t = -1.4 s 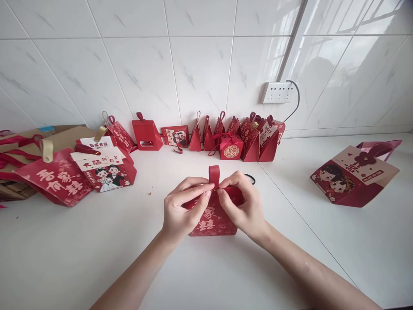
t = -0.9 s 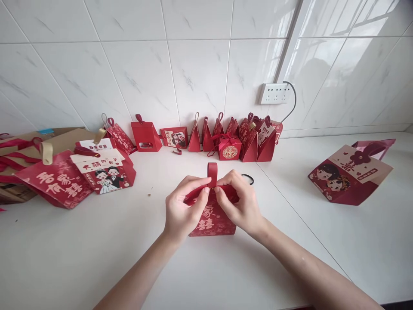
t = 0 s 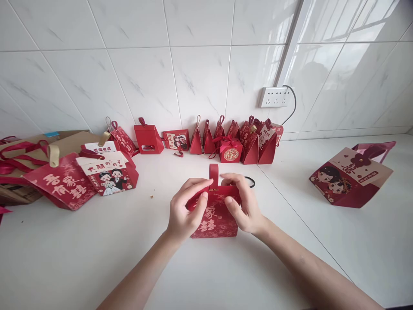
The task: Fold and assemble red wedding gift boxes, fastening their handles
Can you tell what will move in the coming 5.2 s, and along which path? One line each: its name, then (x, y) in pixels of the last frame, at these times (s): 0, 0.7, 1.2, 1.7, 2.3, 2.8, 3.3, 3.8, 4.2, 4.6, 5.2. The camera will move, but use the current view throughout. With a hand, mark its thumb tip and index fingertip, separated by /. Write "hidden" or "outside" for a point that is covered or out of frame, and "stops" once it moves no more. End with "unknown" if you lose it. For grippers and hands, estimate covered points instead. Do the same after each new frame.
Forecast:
red gift box with red handle: (214, 214) (217, 171) (234, 183) (216, 169) (222, 174) (207, 170) (209, 172) (202, 177) (203, 174) stops
left hand: (206, 192)/(215, 181) (217, 197)/(202, 173) (210, 206)/(203, 173) (216, 205)/(206, 176) (207, 201)/(207, 179) (203, 189)/(188, 167) (206, 205)/(213, 197) (209, 210)/(212, 227) (209, 211)/(205, 209) (205, 207)/(201, 207) (205, 208)/(202, 217)
right hand: (224, 193)/(220, 186) (230, 176)/(226, 175) (232, 184)/(229, 176) (223, 174)/(216, 175) (220, 180)/(215, 180) (229, 179)/(219, 183) (219, 186)/(222, 196) (214, 194)/(222, 206) (216, 189)/(224, 203) (220, 185)/(226, 200) (220, 184)/(226, 201)

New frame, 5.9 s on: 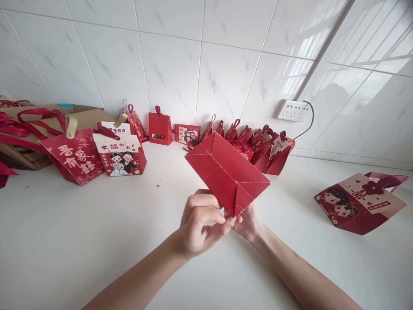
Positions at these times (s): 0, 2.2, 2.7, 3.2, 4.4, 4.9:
red gift box with red handle: (227, 173) outside hidden hidden hidden hidden
bride-and-groom gift box with red handle: (121, 155) (121, 155) (121, 155) (119, 156) (233, 206) (234, 213)

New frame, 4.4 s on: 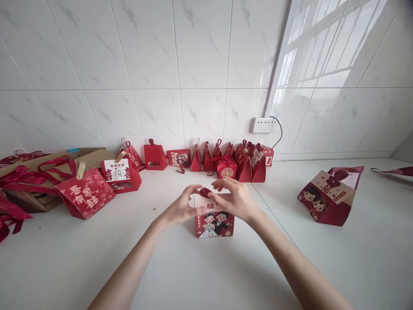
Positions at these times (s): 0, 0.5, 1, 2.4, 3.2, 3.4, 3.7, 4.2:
bride-and-groom gift box with red handle: (214, 216) (211, 218) (209, 221) (211, 224) (210, 224) (210, 223) (205, 227) (222, 188)
left hand: (210, 210)/(206, 192) (206, 198)/(205, 196) (206, 208)/(212, 193) (206, 205)/(212, 190) (206, 204)/(211, 191) (203, 203)/(207, 190) (199, 204)/(207, 189) (200, 194)/(194, 181)
right hand: (211, 192)/(213, 190) (217, 206)/(214, 206) (216, 209)/(217, 210) (216, 206)/(211, 209) (220, 208)/(213, 206) (220, 214)/(216, 187) (214, 217)/(214, 217) (237, 181)/(232, 185)

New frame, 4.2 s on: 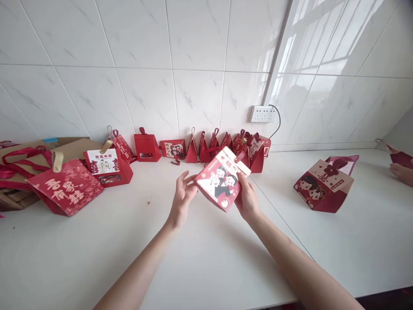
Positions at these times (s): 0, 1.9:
left hand: (198, 186)/(190, 172) (211, 199)/(201, 176)

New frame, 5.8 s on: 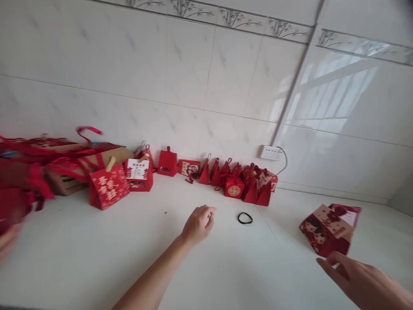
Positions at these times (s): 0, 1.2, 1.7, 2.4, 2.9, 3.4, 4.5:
red gift box with gold handle: (109, 186) (179, 177) (219, 219) (219, 230) stops
left hand: (209, 217)/(216, 213) (163, 176)/(168, 172) (211, 204)/(210, 199) (217, 211)/(214, 210) (216, 212)/(223, 207) (216, 211)/(222, 206) (218, 208)/(220, 208)
right hand: (315, 263)/(331, 269) (233, 239)/(230, 244) (235, 205)/(235, 199) (224, 218)/(223, 215) (223, 216)/(221, 211) (226, 215)/(222, 210) (225, 213)/(227, 215)

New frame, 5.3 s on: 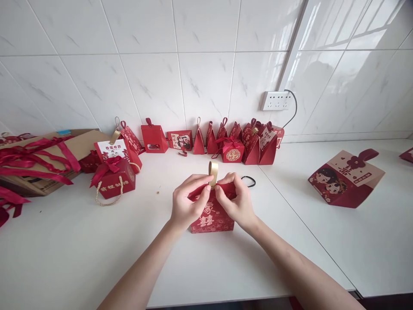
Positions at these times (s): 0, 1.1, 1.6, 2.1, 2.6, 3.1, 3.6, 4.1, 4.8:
red gift box with gold handle: (212, 210) (212, 210) (211, 212) (212, 209) (212, 210) (207, 195) (234, 182) (252, 200) (219, 183)
left hand: (208, 186)/(216, 181) (207, 189)/(217, 180) (207, 185)/(215, 179) (207, 186)/(215, 178) (201, 191)/(216, 178) (190, 178)/(181, 162) (216, 196)/(207, 171) (223, 206)/(219, 191) (202, 174)/(216, 191)
right hand: (217, 186)/(220, 189) (219, 187)/(222, 190) (219, 186)/(222, 190) (218, 186)/(221, 189) (222, 189)/(221, 186) (216, 185)/(215, 182) (239, 170)/(227, 169) (256, 168)/(228, 167) (228, 168)/(230, 182)

